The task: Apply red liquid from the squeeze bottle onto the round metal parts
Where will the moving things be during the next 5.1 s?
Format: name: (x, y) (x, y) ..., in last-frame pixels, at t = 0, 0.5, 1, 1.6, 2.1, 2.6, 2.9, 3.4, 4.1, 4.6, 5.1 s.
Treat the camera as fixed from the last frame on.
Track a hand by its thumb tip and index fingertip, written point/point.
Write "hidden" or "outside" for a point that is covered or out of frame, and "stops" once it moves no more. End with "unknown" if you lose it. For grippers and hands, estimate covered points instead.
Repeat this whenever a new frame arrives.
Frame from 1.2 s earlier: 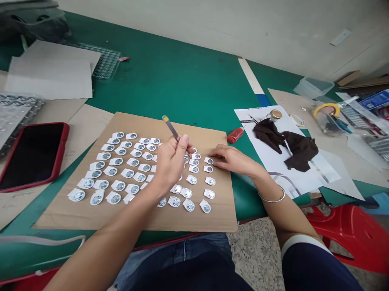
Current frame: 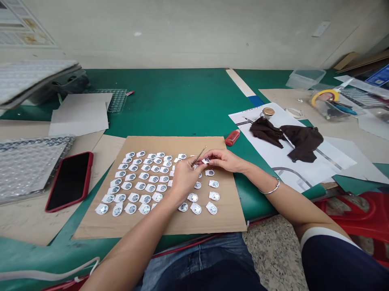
thin metal tool with yellow end: (198, 157) (201, 158) (202, 159) (205, 161) (207, 164) (199, 158) (197, 156) (195, 156) (190, 150) stops
dark brown cloth: (289, 138) (289, 138) (289, 138) (289, 138) (289, 138) (289, 138) (289, 138) (289, 138) (284, 132) (280, 131) (291, 135)
left hand: (206, 164)/(206, 159) (206, 165)/(205, 162) (206, 165)/(206, 163) (207, 166)/(207, 167) (207, 167)/(209, 164) (207, 165)/(207, 158) (207, 164)/(206, 156) (206, 164)/(206, 157) (203, 159)/(200, 154) stops
right hand: (209, 162)/(203, 159) (209, 162)/(201, 161) (209, 163)/(202, 162) (211, 164)/(203, 164) (211, 164)/(205, 163) (209, 165)/(205, 160) (209, 166)/(206, 160) (209, 167)/(206, 162) (271, 126)/(275, 124) (274, 122)/(276, 125) (254, 125)/(255, 122)

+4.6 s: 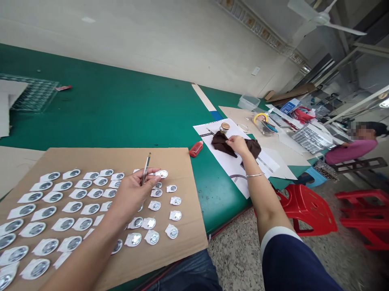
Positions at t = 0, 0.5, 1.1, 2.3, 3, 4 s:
dark brown cloth: (235, 145) (244, 149) stops
dark metal tweezers: hidden (210, 132) hidden (190, 140) (185, 166) (171, 178)
right hand: (230, 137)/(232, 139) (216, 139)/(217, 136) unknown

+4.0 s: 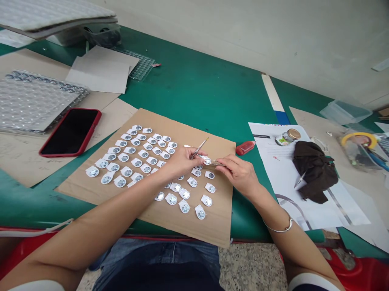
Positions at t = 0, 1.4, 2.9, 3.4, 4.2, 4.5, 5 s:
red squeeze bottle: (245, 148) (245, 148) (240, 146) (279, 123) (251, 142) (238, 147) (233, 148)
thin metal tool with yellow end: (200, 147) (198, 147) (198, 129) (201, 168) (203, 168) (203, 186) (202, 196)
round metal part on white tab: (206, 160) (205, 162) (212, 166) stops
dark metal tweezers: (216, 162) (215, 164) hidden (273, 165) stops
left hand: (207, 160)/(207, 156) (205, 161)/(205, 157) (222, 140)/(221, 139) (212, 168)/(217, 165) (210, 168)/(216, 164) (207, 176)/(217, 173) (205, 181)/(212, 180)
right hand: (220, 169)/(215, 161) (218, 168)/(215, 164) (249, 145)/(242, 139) (264, 127)/(266, 120) (244, 140)/(242, 139) (226, 150)/(228, 149) (221, 151)/(223, 152)

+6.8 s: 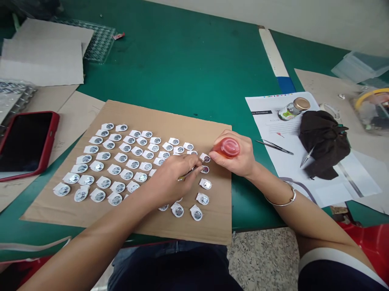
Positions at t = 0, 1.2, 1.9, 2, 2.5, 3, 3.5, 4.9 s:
red squeeze bottle: (227, 148) (238, 164) (237, 165) (237, 165) (235, 166) (234, 166) (232, 166) (229, 147)
thin metal tool with yellow end: (188, 173) (185, 158) (184, 158) (184, 158) (184, 159) (184, 158) (184, 158) (203, 203)
left hand: (200, 168)/(202, 171) (199, 160)/(199, 164) (200, 160)/(199, 163) (200, 160)/(199, 164) (199, 160)/(198, 165) (200, 160)/(199, 164) (199, 160)/(197, 165) (194, 183)/(201, 184)
right hand: (210, 157)/(215, 150) (224, 165)/(231, 155) unknown

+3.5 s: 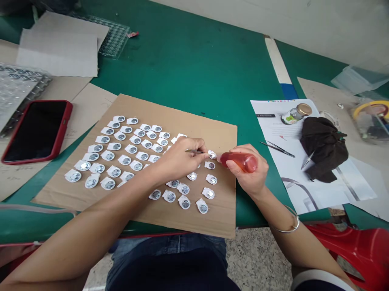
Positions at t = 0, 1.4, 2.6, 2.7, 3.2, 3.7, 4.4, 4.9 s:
red squeeze bottle: (239, 161) (237, 143) (233, 144) (233, 144) (233, 145) (265, 134) (263, 146) (256, 146)
thin metal tool with yellow end: (194, 151) (211, 195) (213, 199) (213, 200) (213, 199) (198, 165) (199, 188) (202, 203)
left hand: (209, 154)/(206, 158) (202, 175)/(208, 177) (210, 174)/(212, 177) (209, 174)/(212, 177) (209, 174)/(212, 177) (209, 159)/(211, 157) (209, 180)/(212, 179) (205, 186)/(209, 187)
right hand: (226, 162)/(232, 153) (226, 144)/(229, 140) (222, 144)/(225, 141) (221, 144)/(225, 141) (222, 145)/(226, 142) (271, 124)/(260, 125) (262, 139)/(254, 142) (250, 141)/(246, 144)

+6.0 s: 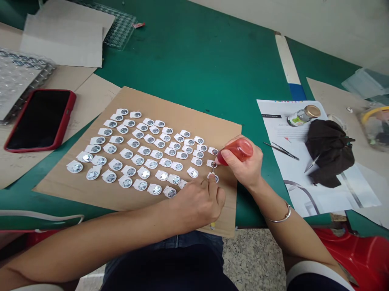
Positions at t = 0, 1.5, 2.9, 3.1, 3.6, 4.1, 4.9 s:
red squeeze bottle: (236, 151) (240, 150) (251, 177) (249, 177) (247, 179) stops
thin metal tool with yellow end: (213, 222) (210, 218) (197, 193) (197, 193) (198, 192) (197, 190) (197, 178)
left hand: (214, 191)/(214, 192) (211, 188)/(213, 191) (210, 180)/(210, 180) (209, 180)/(211, 181) (209, 181)/(212, 180) (211, 179)/(210, 181) (208, 174)/(207, 178)
right hand: (221, 152)/(226, 151) (223, 150)/(230, 150) (237, 175)/(247, 166) (235, 174)/(244, 166) (232, 176)/(243, 168) (231, 178)/(241, 170) (232, 178)/(241, 172)

